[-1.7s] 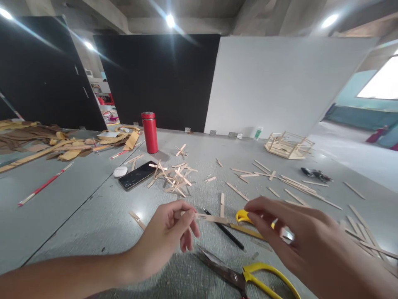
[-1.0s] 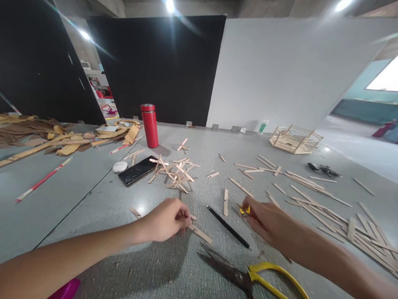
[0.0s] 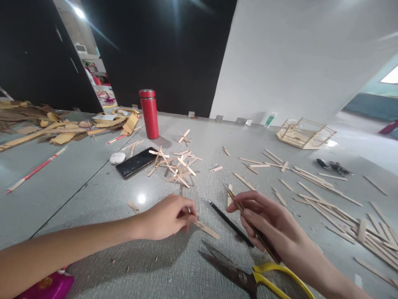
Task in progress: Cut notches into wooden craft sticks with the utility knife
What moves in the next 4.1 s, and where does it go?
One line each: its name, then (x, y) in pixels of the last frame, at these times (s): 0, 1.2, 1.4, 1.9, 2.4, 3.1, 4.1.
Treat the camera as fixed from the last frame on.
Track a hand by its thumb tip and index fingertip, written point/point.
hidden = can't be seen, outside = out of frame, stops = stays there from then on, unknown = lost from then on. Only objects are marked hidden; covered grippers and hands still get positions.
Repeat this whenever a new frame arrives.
notched wooden craft stick: (206, 228) (209, 240) (209, 240) stops
slim gold utility knife: (252, 224) (278, 267) (266, 257) (256, 253) (254, 252) (250, 245) (250, 243)
left hand: (198, 219)/(195, 226) (201, 226)/(193, 239) (199, 229)/(189, 241) (201, 229)/(190, 240) stops
right hand: (247, 204)/(235, 201) (224, 239)/(228, 252) (219, 230)/(221, 249) (212, 226)/(218, 256) (212, 225)/(219, 257) (210, 224)/(219, 253) (213, 220)/(216, 247)

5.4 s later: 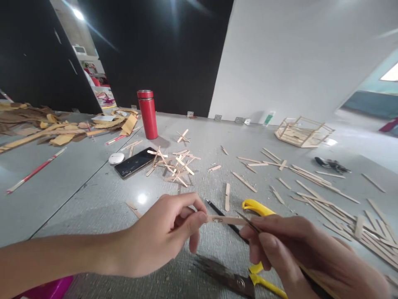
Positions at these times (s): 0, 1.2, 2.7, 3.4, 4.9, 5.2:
notched wooden craft stick: (224, 220) (209, 238) (210, 243) (201, 238) (201, 241) (201, 242)
slim gold utility knife: (287, 257) (259, 229) (262, 259) (242, 238) (242, 245) (243, 244)
left hand: (211, 217)/(204, 231) (202, 232)/(189, 239) (202, 234)/(191, 239) (200, 233)/(186, 239) stops
right hand: (258, 228)/(250, 229) (220, 211)/(221, 228) (217, 232)/(225, 251) (203, 227)/(211, 245) (202, 227)/(214, 252) (204, 224)/(216, 249)

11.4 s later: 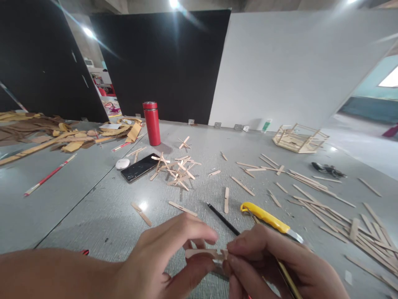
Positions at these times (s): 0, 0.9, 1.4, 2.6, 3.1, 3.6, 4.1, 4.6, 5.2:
notched wooden craft stick: (213, 254) (228, 244) (220, 233) (219, 240) (218, 245) (216, 245) (214, 244) (222, 228) (211, 245)
slim gold utility knife: hidden hidden hidden (282, 244) (287, 250) (263, 233) (246, 220) (288, 218) (289, 225)
left hand: (208, 256)/(215, 242) (218, 251)/(213, 265) (217, 243)/(210, 262) (209, 263)/(210, 278) (205, 258)/(210, 278) (204, 256)/(206, 284) (207, 256)/(202, 283) (202, 236)/(217, 229) (201, 240)/(208, 243)

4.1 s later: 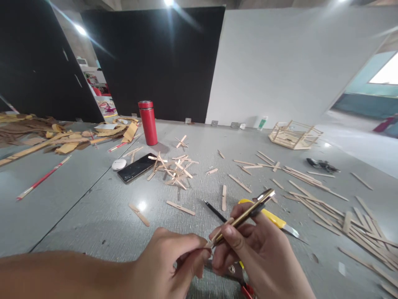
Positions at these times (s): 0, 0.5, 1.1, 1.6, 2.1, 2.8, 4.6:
notched wooden craft stick: (211, 243) (218, 226) (209, 243) (198, 242) (199, 239) stops
slim gold utility knife: (243, 218) (283, 214) (284, 220) (243, 252) (236, 227) (226, 223) (216, 212)
left hand: (204, 254)/(200, 282) (199, 234)/(214, 227) (199, 238)/(206, 241) (195, 239)/(190, 239) (197, 231)/(188, 233) (194, 228)/(190, 231) (195, 230)/(197, 225)
right hand: (221, 218)/(229, 222) (237, 218)/(238, 223) (232, 215)/(231, 219) (203, 238)/(211, 249) (197, 223)/(208, 234) (193, 214)/(204, 233) (188, 214)/(198, 235)

